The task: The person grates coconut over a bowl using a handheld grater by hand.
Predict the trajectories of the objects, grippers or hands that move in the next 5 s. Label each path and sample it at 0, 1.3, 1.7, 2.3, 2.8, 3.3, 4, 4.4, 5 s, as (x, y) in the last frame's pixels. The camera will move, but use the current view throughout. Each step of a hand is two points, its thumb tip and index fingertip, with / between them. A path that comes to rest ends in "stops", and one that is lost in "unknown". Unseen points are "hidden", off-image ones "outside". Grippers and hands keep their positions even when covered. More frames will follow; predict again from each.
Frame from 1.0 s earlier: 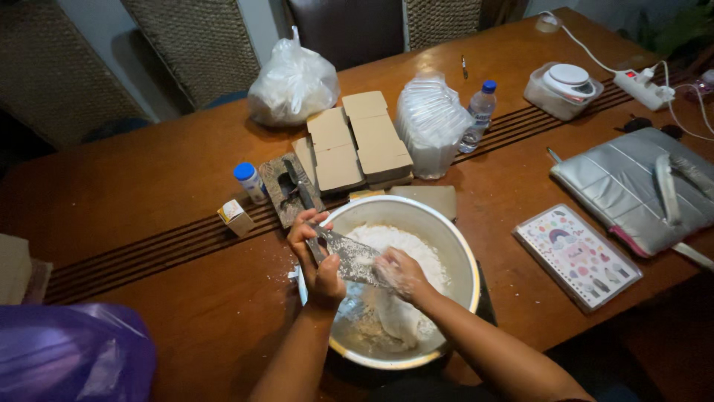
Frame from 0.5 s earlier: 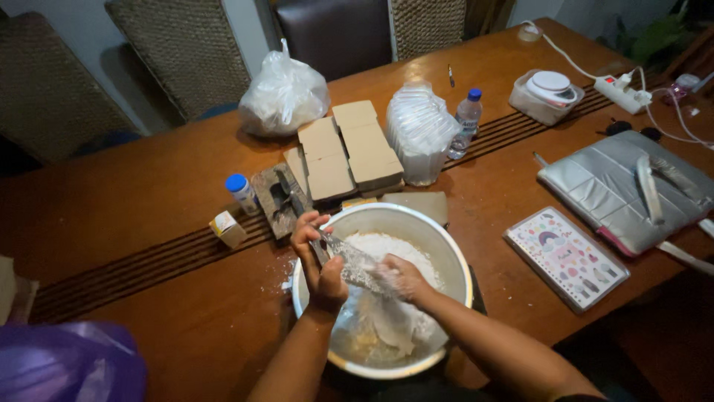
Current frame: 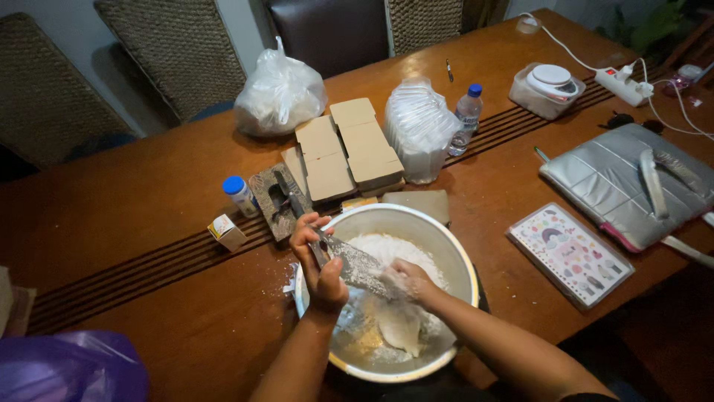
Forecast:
flat metal hand grater: (354, 266) (352, 260) (347, 262) (345, 259) (342, 258) (342, 258) (337, 252) (338, 258) (332, 253)
small white coconut piece: (392, 279) (392, 276) (366, 265) (393, 269) (394, 274) (395, 278) (349, 274) (360, 270) (344, 267)
left hand: (336, 263)/(318, 234) (335, 258)/(315, 230) (333, 258)/(311, 230) (328, 260)/(306, 230) (328, 261)/(306, 232) (323, 260)/(301, 232) (331, 258)/(312, 228) (330, 259)/(310, 231) (325, 258)/(305, 229)
right hand: (380, 272)/(385, 278) (380, 269)/(384, 273) (370, 260)/(375, 263) (382, 264)/(386, 267) (382, 269)/(386, 273) (382, 276)/(390, 279) (367, 274)/(374, 278) (366, 269)/(372, 276) (360, 264)/(368, 269)

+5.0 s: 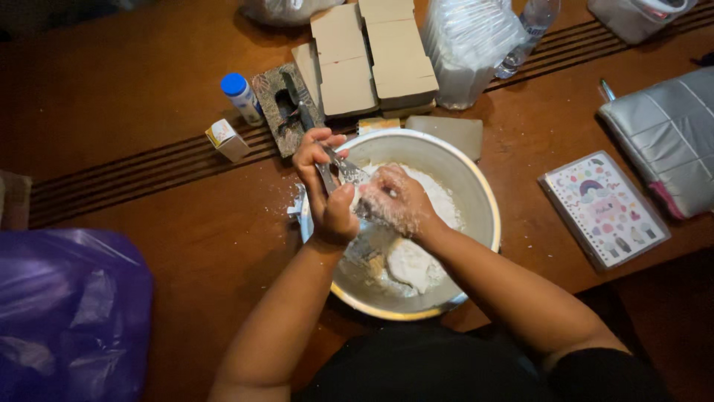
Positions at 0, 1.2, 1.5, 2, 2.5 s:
small white coconut piece: (360, 198) (406, 207) (380, 197) (384, 205) (392, 196)
right hand: (379, 197)/(386, 203) (395, 194)/(400, 205) (380, 194)/(387, 201) (386, 202)/(389, 206) (384, 190)/(392, 197)

